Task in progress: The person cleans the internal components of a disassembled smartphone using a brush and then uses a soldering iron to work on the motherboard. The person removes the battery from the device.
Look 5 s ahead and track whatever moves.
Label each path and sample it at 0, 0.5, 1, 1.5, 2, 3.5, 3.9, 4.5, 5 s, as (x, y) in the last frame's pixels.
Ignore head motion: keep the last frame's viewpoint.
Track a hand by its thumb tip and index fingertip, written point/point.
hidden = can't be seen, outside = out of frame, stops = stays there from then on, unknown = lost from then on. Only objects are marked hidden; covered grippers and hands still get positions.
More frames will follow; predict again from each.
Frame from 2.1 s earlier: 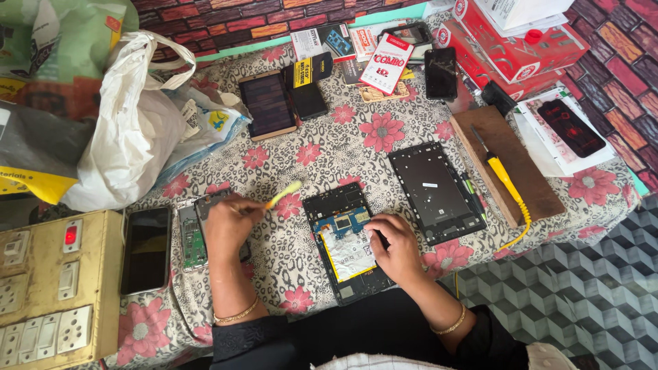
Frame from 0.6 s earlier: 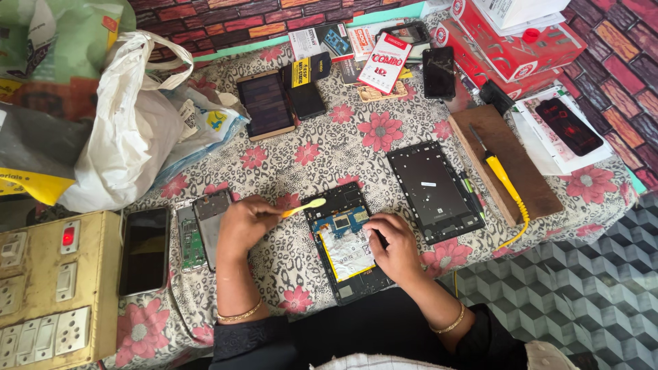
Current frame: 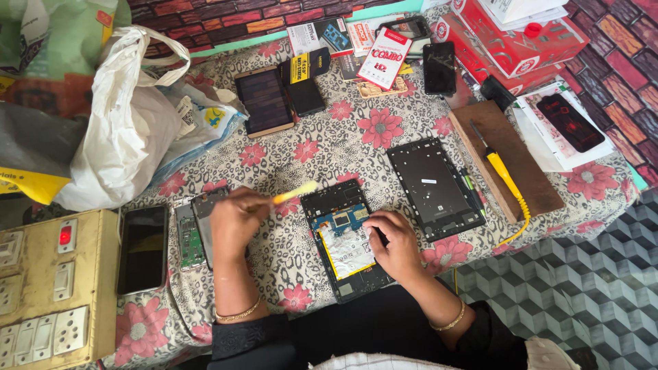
yellow toothbrush: (278, 199) (299, 205) (289, 187) (307, 197) (303, 202) (306, 199) (253, 211) (270, 219) (269, 220)
left hand: (271, 205)/(272, 197) (289, 207)/(293, 197) (284, 196)/(284, 188) (299, 202)/(301, 190) (296, 210)/(298, 198) (298, 204)/(300, 196) (244, 219)/(242, 207) (257, 225)/(261, 211) (256, 228)/(259, 215)

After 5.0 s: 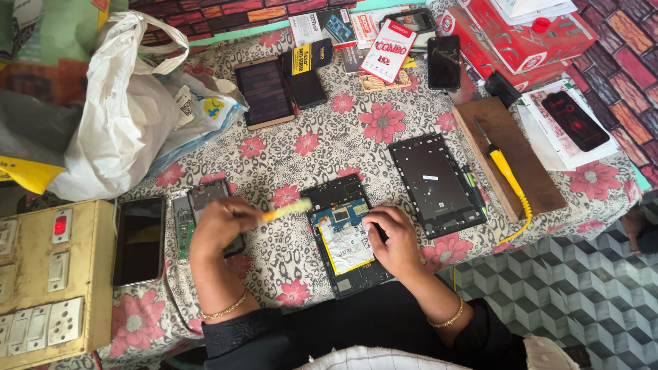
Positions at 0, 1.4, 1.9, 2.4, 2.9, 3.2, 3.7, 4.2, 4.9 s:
yellow toothbrush: (269, 216) (303, 189) (323, 201) (320, 188) (329, 201) (313, 176) (328, 192) (316, 186) (285, 189)
left hand: (256, 223)/(259, 210) (294, 199)/(296, 190) (306, 205)/(315, 195) (308, 197)/(316, 189) (315, 203)/(320, 195) (309, 188)/(309, 181) (316, 200)/(319, 189) (307, 194)/(307, 186) (278, 199)/(275, 189)

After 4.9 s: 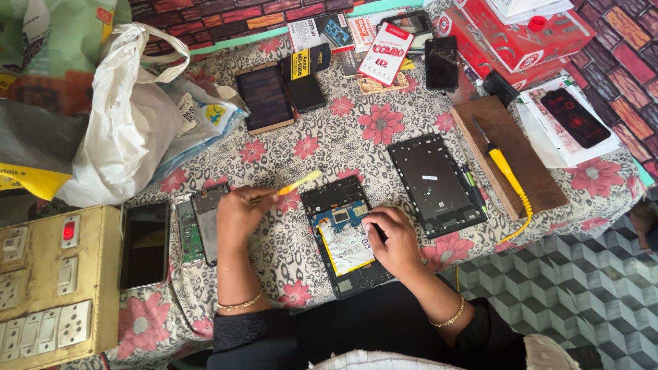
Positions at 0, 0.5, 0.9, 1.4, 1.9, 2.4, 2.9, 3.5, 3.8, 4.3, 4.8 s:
yellow toothbrush: (285, 190) (291, 216) (257, 199) (269, 210) (262, 212) (272, 232) (257, 209) (209, 174) (279, 194) (273, 165) (261, 146)
left hand: (278, 200)/(275, 191) (275, 217)/(275, 209) (250, 210)/(246, 201) (254, 214)/(251, 205) (248, 214)/(244, 206) (253, 233)/(254, 225) (241, 211)/(239, 202) (206, 185)/(198, 183) (266, 196)/(263, 188) (275, 178)/(271, 178) (266, 158)/(262, 158)

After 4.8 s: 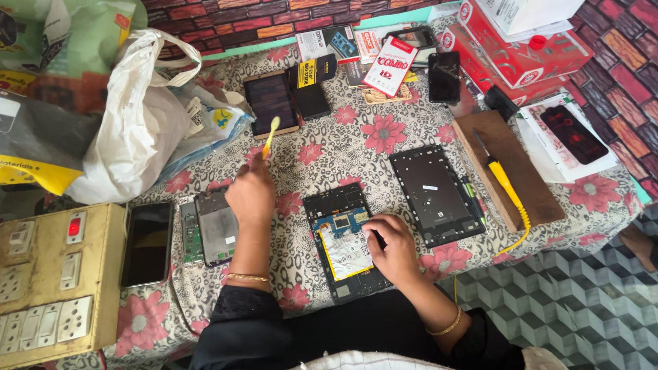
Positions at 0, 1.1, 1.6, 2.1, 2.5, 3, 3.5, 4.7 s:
yellow toothbrush: (265, 152) (371, 208) (294, 157) (308, 207) (301, 207) (289, 210) (271, 195) (294, 169)
left hand: (270, 163)/(266, 164) (359, 209)/(358, 204) (290, 166)/(288, 163) (292, 212)/(299, 198) (286, 209)/(291, 196) (274, 212)/(277, 204) (258, 206)/(260, 193) (290, 176)/(288, 167)

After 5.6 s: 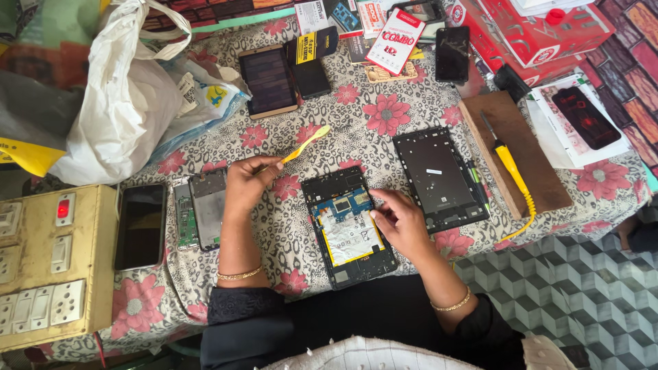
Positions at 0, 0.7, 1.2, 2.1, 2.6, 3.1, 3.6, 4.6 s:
yellow toothbrush: (293, 155) (300, 155) (303, 159) (259, 140) (171, 191) (176, 217) (165, 233) (165, 233)
yellow soldering iron: (506, 157) (506, 157) (506, 157) (499, 154) (558, 161) outside (651, 211) outside
left hand: (280, 166)/(281, 158) (286, 161)/(290, 170) (291, 166)/(296, 173) (260, 153)/(257, 138) (179, 225)/(173, 205) (196, 243)/(193, 227) (473, 192)/(469, 172) (487, 165)/(473, 155)
right hand: (373, 212)/(371, 191) (372, 212)/(368, 206) (371, 209)/(370, 201) (502, 182)/(501, 168) (554, 189)/(551, 168) outside outside outside

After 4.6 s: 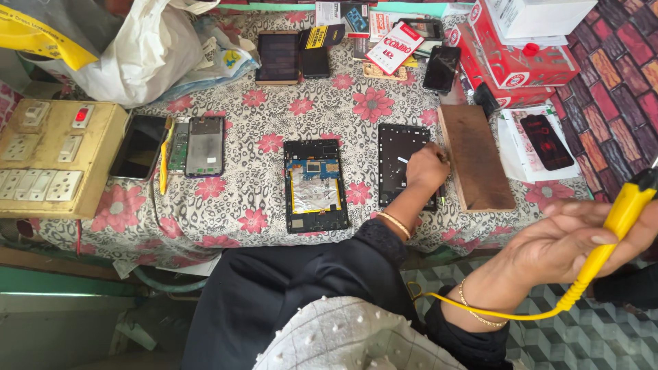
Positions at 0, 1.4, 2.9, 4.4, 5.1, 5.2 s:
yellow soldering iron: (627, 209) (359, 159) (367, 163) (342, 137) (274, 130) (252, 131)
small black screwdriver: hidden (279, 168) (279, 165) (337, 208) (293, 196) (270, 202)
left hand: (448, 160)/(439, 151) (284, 167)/(268, 160) (271, 162)/(252, 153) (351, 213)/(348, 196) (311, 192)/(313, 191) (299, 192)/(302, 190)
right hand: (604, 236)/(655, 207) (365, 178)/(357, 166) (365, 180)/(361, 167) (353, 165)/(343, 144) (298, 253)/(294, 254) (310, 239)/(307, 238)

